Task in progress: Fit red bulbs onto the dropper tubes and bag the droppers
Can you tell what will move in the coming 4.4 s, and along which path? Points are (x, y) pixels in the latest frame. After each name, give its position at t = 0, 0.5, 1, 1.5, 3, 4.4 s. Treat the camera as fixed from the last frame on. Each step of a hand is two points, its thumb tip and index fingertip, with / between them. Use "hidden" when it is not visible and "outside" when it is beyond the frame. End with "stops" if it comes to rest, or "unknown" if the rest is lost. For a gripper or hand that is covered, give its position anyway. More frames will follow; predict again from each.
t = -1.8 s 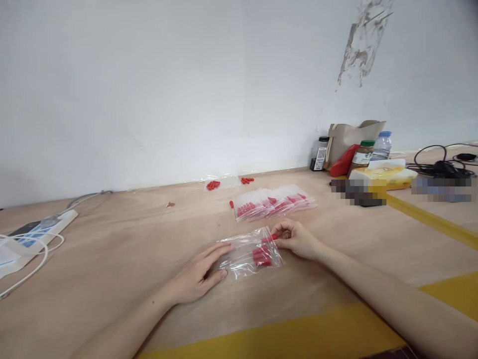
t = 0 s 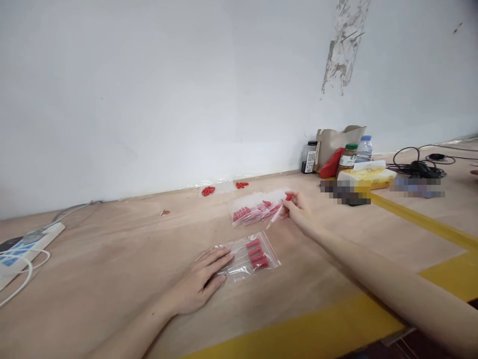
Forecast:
clear zip bag of droppers: (248, 256) (248, 257) (248, 256) (248, 256) (232, 265) (219, 225)
dropper with red bulb: (280, 209) (278, 222) (276, 226) (264, 236) hidden hidden
left hand: (223, 277)/(235, 256) (223, 276)/(236, 257) (223, 277)/(236, 257) (223, 277)/(235, 258) (219, 268)/(225, 250) (210, 244)/(215, 239)
right hand: (281, 202)/(284, 194) (279, 216)/(283, 210) (278, 220)/(283, 214) (271, 235)/(276, 229) (268, 264)/(257, 253) (234, 229)/(236, 231)

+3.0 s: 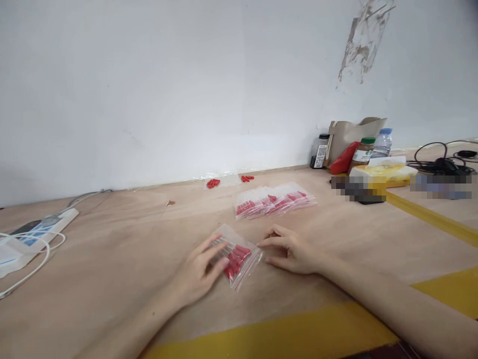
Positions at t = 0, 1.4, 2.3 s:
clear zip bag of droppers: (235, 256) (222, 217) (219, 220)
left hand: (222, 259)/(228, 241) (213, 234)/(219, 231) (209, 237)/(213, 236)
right hand: (271, 258)/(260, 247) (238, 221)/(239, 224) (224, 229)/(226, 231)

